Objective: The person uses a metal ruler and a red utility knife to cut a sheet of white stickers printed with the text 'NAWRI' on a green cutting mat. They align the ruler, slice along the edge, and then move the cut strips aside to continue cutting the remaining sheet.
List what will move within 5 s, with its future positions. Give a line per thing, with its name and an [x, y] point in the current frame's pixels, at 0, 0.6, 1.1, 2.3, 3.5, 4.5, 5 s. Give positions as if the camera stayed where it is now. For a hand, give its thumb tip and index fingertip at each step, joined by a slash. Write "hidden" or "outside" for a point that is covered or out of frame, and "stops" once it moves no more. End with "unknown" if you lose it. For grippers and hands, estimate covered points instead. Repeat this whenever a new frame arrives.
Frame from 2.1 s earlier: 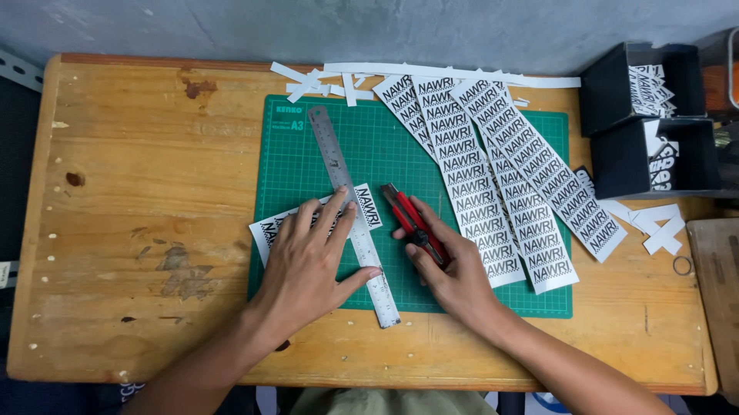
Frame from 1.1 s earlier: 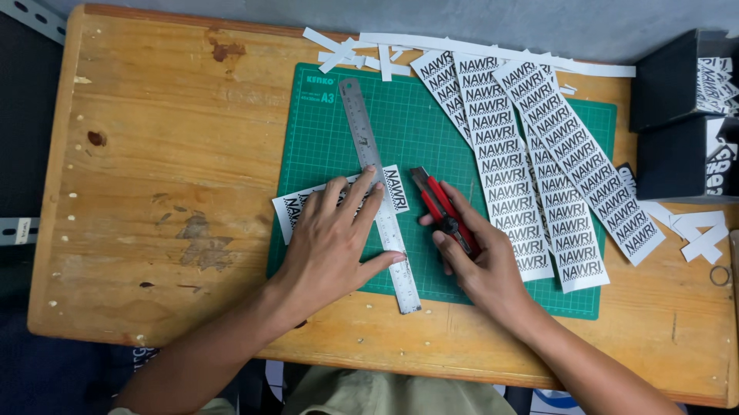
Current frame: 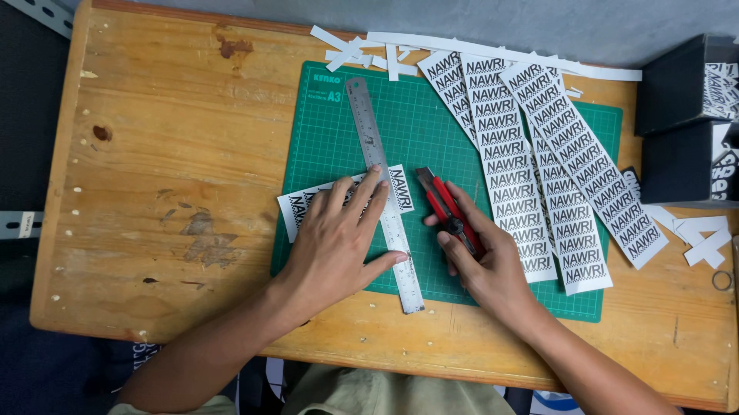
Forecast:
red utility knife: [450, 213] [450, 212] [449, 213] [448, 213] [448, 214] [450, 214] [421, 211]
right hand: [442, 236]/[445, 184] [443, 235]/[446, 184] [443, 236]/[445, 183] [441, 236]/[444, 184] [442, 236]/[445, 184] [443, 235]/[445, 185] [422, 234]/[421, 186]

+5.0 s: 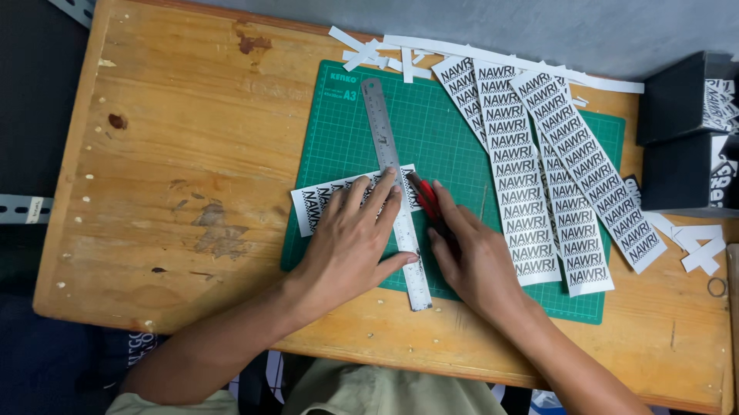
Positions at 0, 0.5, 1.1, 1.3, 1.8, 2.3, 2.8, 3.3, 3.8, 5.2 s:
red utility knife: [433, 210] [421, 200] [453, 202] [454, 201] [420, 198] [409, 200] [414, 222] [422, 247] [459, 201] [461, 211]
left hand: [414, 257]/[396, 191] [413, 258]/[396, 192] [415, 256]/[396, 191] [415, 257]/[396, 191] [414, 260]/[397, 187] [408, 261]/[395, 198] [413, 260]/[395, 196] [414, 256]/[400, 191] [418, 258]/[399, 189] [415, 254]/[410, 186]
right hand: [432, 233]/[434, 185] [435, 232]/[420, 188] [447, 221]/[452, 178] [446, 220]/[451, 179] [427, 230]/[424, 174] [423, 237]/[410, 174] [427, 265]/[414, 201] [436, 289]/[426, 224] [459, 226]/[455, 169] [466, 235]/[454, 199]

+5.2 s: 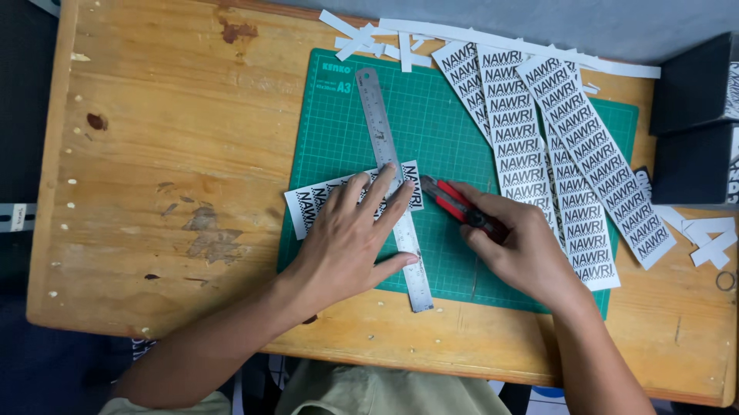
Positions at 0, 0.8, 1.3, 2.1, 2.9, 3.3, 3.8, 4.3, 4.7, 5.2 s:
red utility knife: [463, 209] [474, 215] [461, 208] [635, 196] [736, 169] [716, 171] [593, 193] [536, 200] [467, 204] [455, 194]
short NAWRI sticker sheet: [345, 202] [345, 205] [345, 206] [363, 197] [363, 197] [368, 199] [375, 201] [365, 193] stops
single NAWRI sticker: [412, 186] [410, 177] [416, 175] [616, 106] outside hidden hidden hidden hidden hidden
left hand: [415, 255]/[409, 184] [416, 254]/[429, 184] [414, 257]/[420, 180] [533, 213]/[627, 123] [672, 158]/outside [660, 156]/outside [391, 203]/[406, 147] [388, 199]/[411, 154] [421, 220]/[411, 158] [410, 231]/[401, 163]
right hand: [468, 234]/[456, 196] [486, 238]/[467, 202] [458, 230]/[448, 188] [605, 217]/[638, 152] [712, 178]/outside [693, 186]/outside [577, 212]/[618, 161] [527, 222]/[552, 172] [463, 227]/[469, 174] [453, 218]/[463, 167]

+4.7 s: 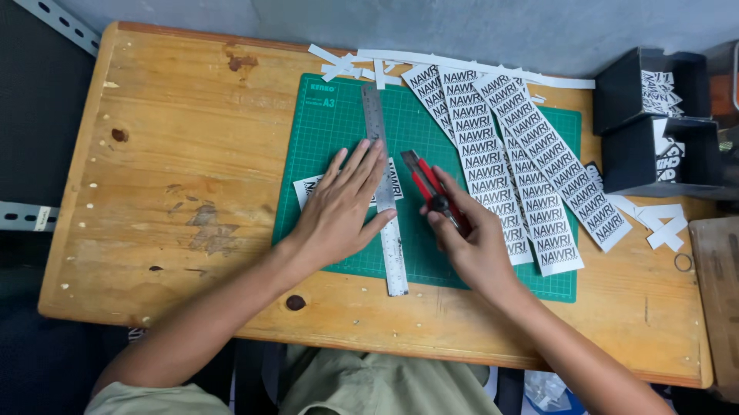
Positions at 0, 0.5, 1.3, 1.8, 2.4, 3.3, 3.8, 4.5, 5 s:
red utility knife: [435, 195] [426, 189] [423, 191] stops
left hand: [397, 212]/[386, 159] [387, 222]/[376, 161] [388, 214]/[378, 153] [388, 214]/[377, 154] [387, 213]/[377, 154] [391, 222]/[376, 176] [391, 217]/[376, 173] [396, 232]/[376, 174] [393, 235]/[374, 179]

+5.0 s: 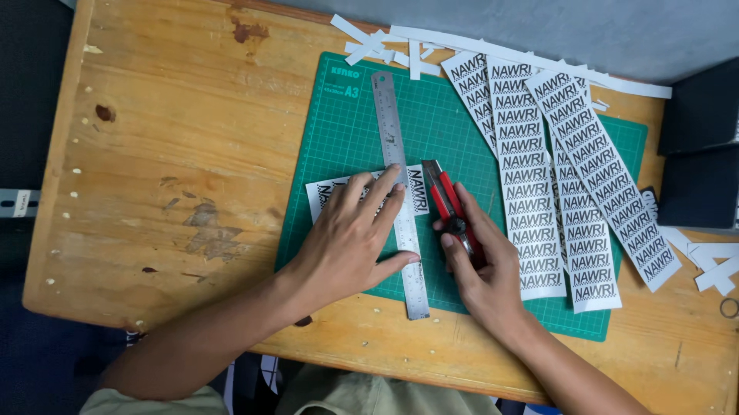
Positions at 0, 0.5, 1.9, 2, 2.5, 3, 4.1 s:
red utility knife: [451, 212] [452, 213] [425, 203] [426, 204] [422, 215] [424, 247] [459, 218]
short NAWRI sticker sheet: [366, 198] [362, 200] [353, 206] [353, 206] [358, 203] stops
left hand: [416, 257]/[400, 191] [416, 258]/[398, 192] [410, 261]/[395, 195] [411, 261]/[394, 198] [411, 261]/[393, 201] [414, 258]/[400, 193] [413, 258]/[421, 183]
right hand: [447, 238]/[457, 187] [439, 236]/[455, 188] [433, 226]/[422, 173] [433, 226]/[420, 174] [441, 251]/[420, 190] [446, 285]/[432, 227] [456, 232]/[449, 193]

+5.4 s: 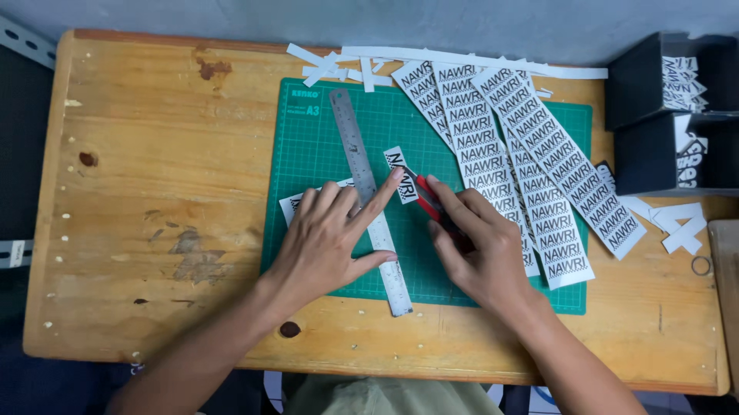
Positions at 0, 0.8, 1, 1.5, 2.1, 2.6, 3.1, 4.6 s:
red utility knife: [436, 209] [609, 162] [639, 159] [645, 154] [645, 154] [643, 153] [485, 190] [423, 214]
short NAWRI sticker sheet: [324, 210] [372, 203] hidden hidden hidden hidden [380, 208] [339, 209]
single NAWRI sticker: [401, 174] [639, 83] [679, 95] [682, 98] [696, 91] hidden hidden hidden
left hand: [398, 256]/[401, 176] [562, 139]/[651, 87] [582, 133]/[685, 95] [597, 130]/[681, 93] [608, 136]/[679, 101] [576, 139]/[691, 90] [354, 181]/[370, 115] [377, 232]/[366, 174]
right hand: [436, 223]/[431, 183] [597, 166]/[635, 123] [630, 159]/[663, 126] [641, 153]/[665, 128] [640, 154]/[663, 129] [640, 155]/[662, 127] [476, 205]/[474, 158] [412, 233]/[416, 189]

